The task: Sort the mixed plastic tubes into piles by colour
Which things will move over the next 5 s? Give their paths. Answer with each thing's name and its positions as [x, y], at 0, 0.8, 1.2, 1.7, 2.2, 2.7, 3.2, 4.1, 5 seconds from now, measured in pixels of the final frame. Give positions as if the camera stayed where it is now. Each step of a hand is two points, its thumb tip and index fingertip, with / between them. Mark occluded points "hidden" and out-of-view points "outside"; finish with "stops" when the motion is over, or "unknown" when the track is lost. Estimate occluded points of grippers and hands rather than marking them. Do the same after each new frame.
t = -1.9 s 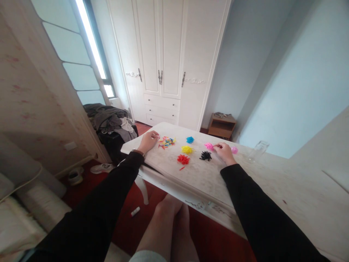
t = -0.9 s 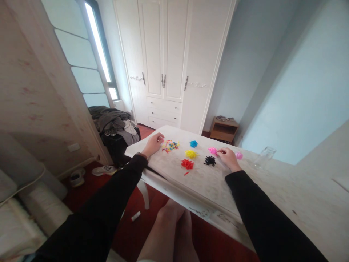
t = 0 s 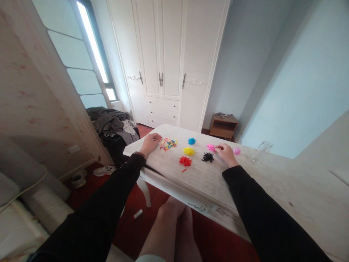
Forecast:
small bunch of pink plastic tubes: hidden [161, 140] [161, 139] [162, 139] [160, 139] [173, 145] [179, 151] [176, 151] [174, 149]
left hand: [161, 140]/[162, 140] [161, 141]/[163, 139] [163, 142]/[163, 139] [162, 141]/[163, 139] [161, 141]/[161, 138] [173, 146]/[172, 146] [180, 154]/[178, 153] [178, 152]/[178, 152] [172, 152]/[175, 152]
right hand: [216, 149]/[215, 150] [216, 150]/[214, 151] [215, 150]/[214, 151] [215, 150]/[213, 151] [215, 150]/[213, 151] [207, 146]/[206, 148] [179, 152]/[180, 154] [184, 149]/[183, 152] [196, 140]/[195, 143]

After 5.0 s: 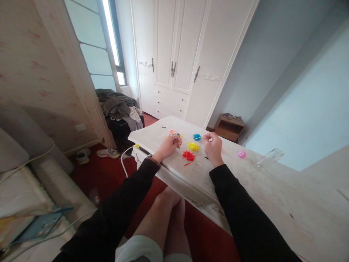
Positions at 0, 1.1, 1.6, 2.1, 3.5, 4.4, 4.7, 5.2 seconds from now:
small bunch of pink plastic tubes: [179, 143] [183, 146] [188, 146] [196, 142] [217, 138] hidden hidden hidden
left hand: [177, 145]/[180, 145] [185, 147]/[183, 144] [184, 147]/[182, 146] [185, 149]/[183, 148] [185, 146]/[184, 144] [183, 146]/[183, 146] [183, 147]/[183, 146] [181, 143]/[181, 140]
right hand: [203, 137]/[202, 140] [185, 148]/[184, 149] [189, 145]/[188, 147] [195, 141]/[194, 144] [214, 139]/[213, 139] [198, 143]/[196, 146] [221, 141]/[220, 142] [226, 147]/[224, 147]

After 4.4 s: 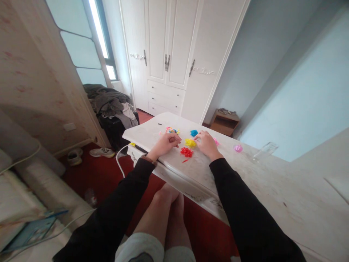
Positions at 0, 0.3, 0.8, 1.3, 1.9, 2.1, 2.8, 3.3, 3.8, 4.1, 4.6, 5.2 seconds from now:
handful of mixed-colour plastic tubes: hidden hidden hidden [170, 133] [170, 131] [170, 131] [177, 137] [179, 140] stops
left hand: [181, 143]/[180, 143] [181, 143]/[180, 142] [179, 139]/[179, 137] [167, 134]/[167, 132] [171, 129]/[172, 130] [172, 130]/[171, 131] [184, 139]/[181, 136] [186, 142]/[183, 141] [185, 140]/[184, 138] [186, 140]/[185, 140] [187, 144]/[185, 142] [185, 143]/[182, 143]
right hand: [195, 139]/[194, 141] [218, 136]/[217, 137] [223, 141]/[221, 142] [223, 138]/[225, 133] [222, 137]/[223, 132] [221, 137]/[223, 133] [210, 135]/[209, 132] [183, 143]/[185, 147] [189, 142]/[189, 145] [189, 143]/[190, 145] [187, 144]/[188, 147] [196, 136]/[195, 140]

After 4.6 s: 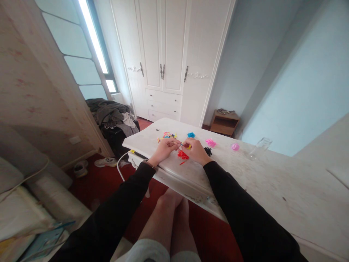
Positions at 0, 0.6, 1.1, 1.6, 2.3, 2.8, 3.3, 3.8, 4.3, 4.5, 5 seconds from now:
blue plastic tube: [182, 145] [185, 140] [186, 140] [181, 143] [182, 143] [185, 139] [195, 131] [192, 129] hidden hidden hidden
right hand: [183, 147]/[184, 149] [190, 138]/[190, 142] [186, 143]/[184, 144] [182, 145]/[180, 146] [181, 145]/[180, 145] [185, 142]/[183, 143] [197, 135]/[195, 133] [193, 131]/[191, 131] [180, 145]/[179, 143] [186, 141]/[184, 140] [191, 142]/[188, 142]

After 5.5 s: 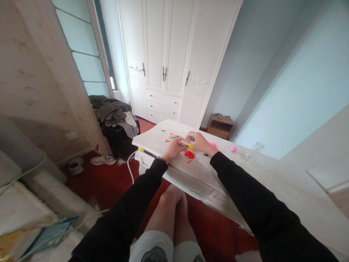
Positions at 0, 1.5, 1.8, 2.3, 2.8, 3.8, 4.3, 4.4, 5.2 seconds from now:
yellow plastic tube: [187, 143] [194, 150] [195, 149] hidden hidden hidden hidden hidden hidden
black plastic tube: hidden hidden hidden hidden hidden [187, 142] [188, 142] [190, 142] [213, 149]
right hand: [187, 140]/[186, 143] [196, 153]/[194, 154] [196, 151]/[195, 152] [196, 153]/[195, 154] [196, 141]/[194, 143] [190, 143]/[190, 146] [202, 137]/[201, 139] [197, 140]/[197, 143] [214, 148]/[212, 151]

